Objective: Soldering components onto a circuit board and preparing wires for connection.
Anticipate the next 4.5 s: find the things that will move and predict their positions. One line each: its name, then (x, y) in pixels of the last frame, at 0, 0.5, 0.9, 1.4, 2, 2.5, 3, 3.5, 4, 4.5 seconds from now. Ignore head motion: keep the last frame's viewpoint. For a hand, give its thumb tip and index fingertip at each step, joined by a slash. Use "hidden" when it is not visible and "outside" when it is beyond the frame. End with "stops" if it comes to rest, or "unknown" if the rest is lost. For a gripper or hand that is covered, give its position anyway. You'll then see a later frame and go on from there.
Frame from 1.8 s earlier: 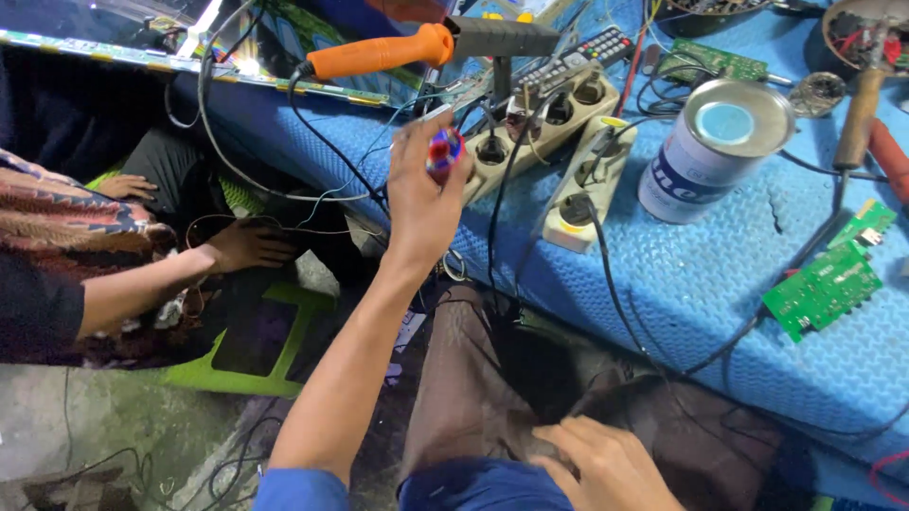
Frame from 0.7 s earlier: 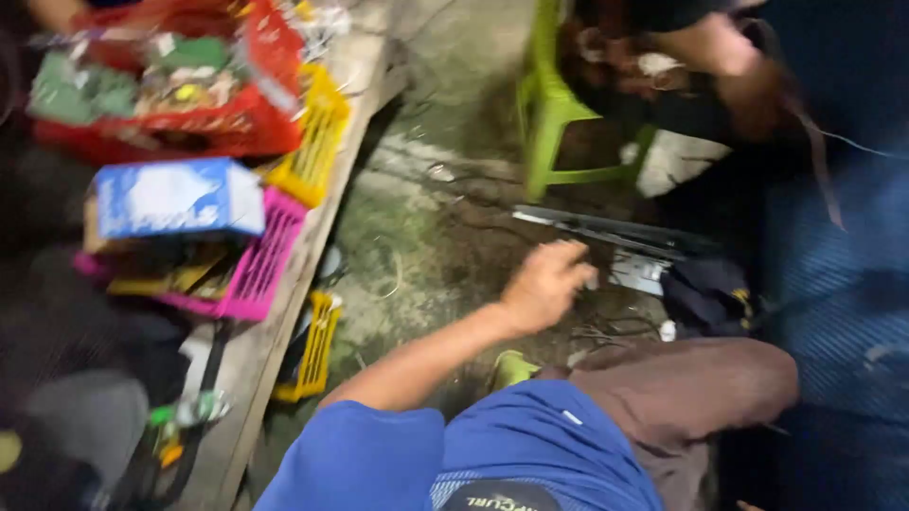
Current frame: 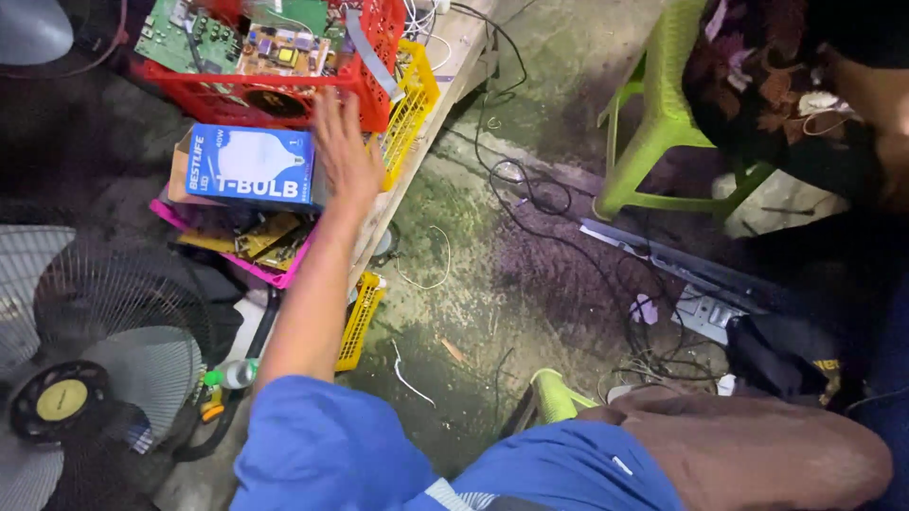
left hand: (374, 140)/(353, 96) (350, 110)/(342, 82) (480, 221)/(479, 182) (571, 400)/(581, 380) (605, 396)/(611, 379) (772, 347)/(774, 342) (751, 492)/(757, 468) outside/(690, 469) (707, 499)/(681, 462) outside

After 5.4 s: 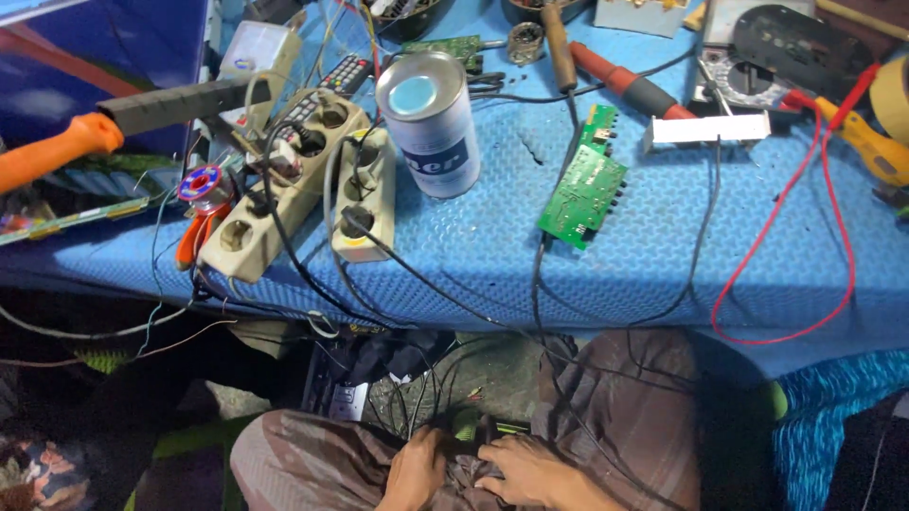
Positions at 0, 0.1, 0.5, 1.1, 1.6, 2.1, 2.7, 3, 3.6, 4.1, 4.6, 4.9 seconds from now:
coiled black power cord: (484, 85) (484, 85) (484, 85) (484, 85) (429, 33) (437, 199) (447, 410) (453, 432) (507, 453) (528, 445) (531, 420) (522, 421)
left hand: (437, 454)/(445, 437) (436, 445)/(440, 426) (389, 336)/(399, 310) (446, 56)/(435, 50) (426, 32)/(428, 5) unknown
right hand: (478, 486)/(487, 467) (479, 484)/(481, 460) (481, 481)/(478, 453) (489, 474)/(482, 446) (489, 472)/(483, 447) (484, 472)/(484, 447) (486, 471)/(475, 440) (517, 459)/(509, 437) (550, 461)/(548, 445) (579, 443)/(576, 441) (588, 437)/(587, 431) (574, 441)/(575, 429)

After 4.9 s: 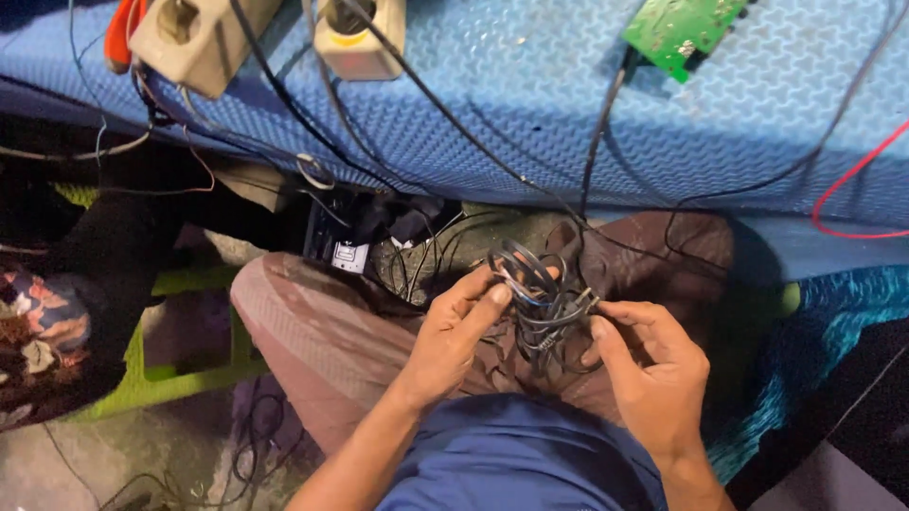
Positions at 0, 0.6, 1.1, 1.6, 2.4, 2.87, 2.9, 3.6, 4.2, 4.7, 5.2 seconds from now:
coiled black power cord: (538, 298) (538, 310) (523, 299) (518, 307) (494, 317) (474, 316) (474, 316) (472, 309) (553, 320) (539, 322) (532, 318)
left hand: (507, 289)/(532, 268) (514, 301)/(521, 284) (492, 279)/(503, 279) (497, 286)/(508, 286) (462, 275)/(471, 279) (454, 274)/(462, 276) (454, 274)/(461, 279) (451, 269)/(450, 270) (509, 297)/(520, 281) (532, 327)/(528, 340) (494, 311)/(498, 314)
right hand: (596, 325)/(599, 312) (564, 328)/(595, 292) (574, 325)/(579, 315) (557, 328)/(549, 316) (538, 357)/(542, 344) (529, 351)/(534, 333) (527, 354)/(531, 333) (587, 361)/(572, 348) (561, 345)/(551, 339) (573, 347)/(578, 308) (559, 353)/(552, 347)

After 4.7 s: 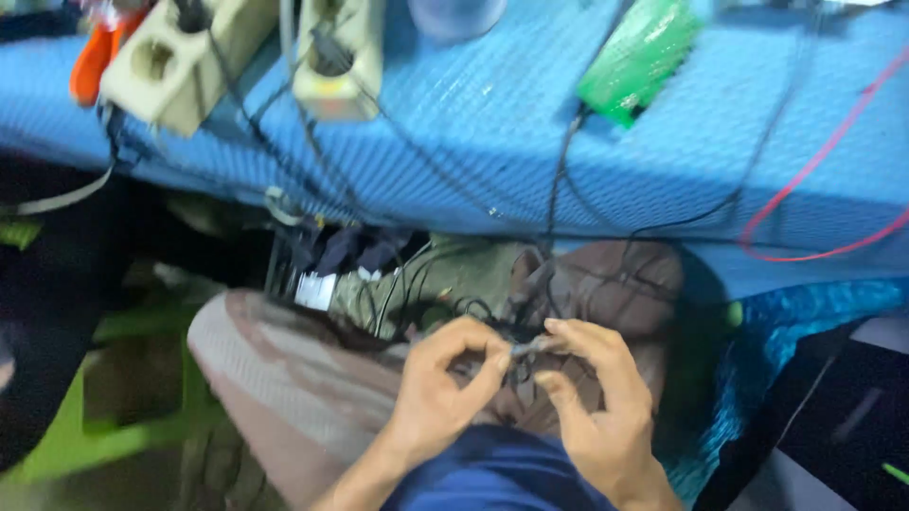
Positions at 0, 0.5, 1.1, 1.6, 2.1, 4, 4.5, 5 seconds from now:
coiled black power cord: (511, 348) (508, 345) (491, 351) (494, 341) (504, 347) (500, 363) (496, 345) (484, 365)
left hand: (505, 352)/(502, 365) (467, 339)/(471, 342) (482, 311)/(486, 314) (487, 323)/(488, 323) (500, 339)/(502, 341) (503, 337)/(504, 338) (496, 325)/(498, 320) (476, 344)/(480, 345)
right hand: (544, 370)/(546, 332) (531, 376)/(524, 370) (613, 334)/(610, 329) (521, 371)/(527, 358) (578, 335)/(578, 326) (773, 126)/(749, 112) unknown

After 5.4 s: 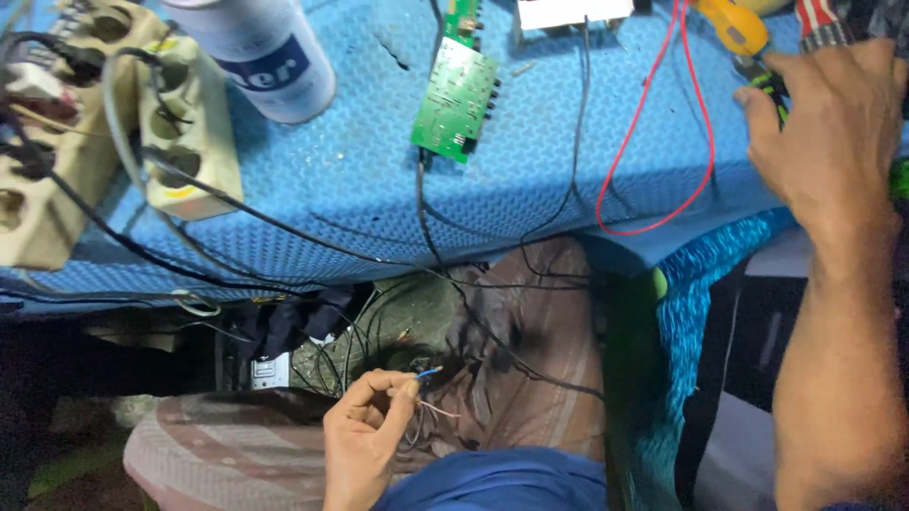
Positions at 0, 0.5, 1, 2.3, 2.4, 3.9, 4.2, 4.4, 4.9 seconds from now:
coiled black power cord: (418, 400) (416, 396) (412, 406) (426, 396) (431, 396) (401, 385) (392, 391) (391, 395) (398, 391)
green and black cutting pliers: (764, 81) (762, 238) (501, 406) (459, 384) (465, 387) (480, 399) (486, 386) (471, 401) (456, 391)
left hand: (411, 385)/(415, 387) (415, 384)/(416, 391) (413, 378)/(408, 395) (433, 386)/(429, 398) (436, 388)/(434, 398) (400, 375)/(400, 372) (389, 375)/(392, 375) (390, 376)/(392, 373) (410, 385)/(409, 383)
right hand: (741, 93)/(766, 63) (828, 222)/(776, 185) (489, 416)/(478, 381) (466, 391)/(437, 355) (453, 393)/(441, 369) (451, 419)/(465, 372) (492, 373)/(455, 358) (471, 430)/(434, 376) (453, 400)/(421, 357)

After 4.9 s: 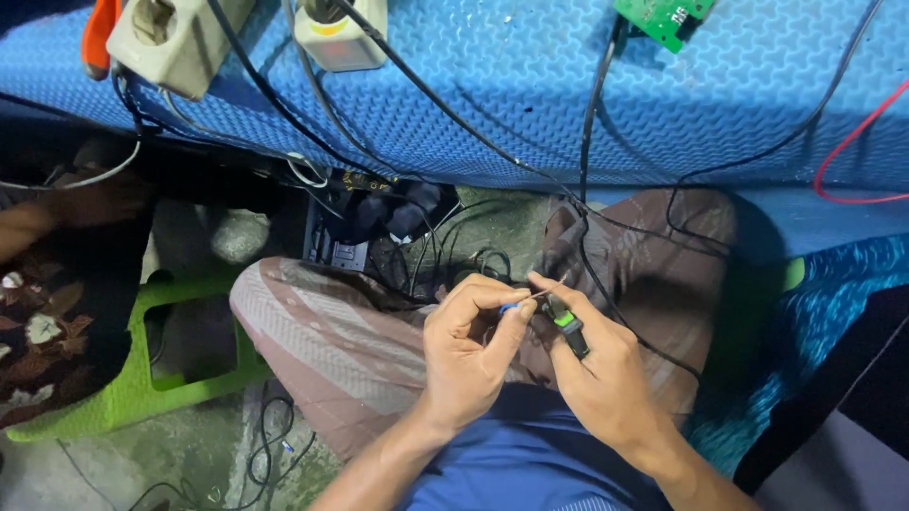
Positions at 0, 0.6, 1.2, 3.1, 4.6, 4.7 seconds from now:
coiled black power cord: (511, 307) (522, 313) (522, 313) (431, 328) (323, 390) (312, 386)
left hand: (526, 303)/(526, 301) (544, 315)/(544, 313) (529, 308)/(534, 312) (417, 291)/(448, 286) (274, 356)/(284, 362) (257, 360)/(266, 365)
right hand: (557, 332)/(534, 278) (546, 321)/(547, 304) (528, 313)/(535, 330) (519, 413)/(550, 412) outside outside

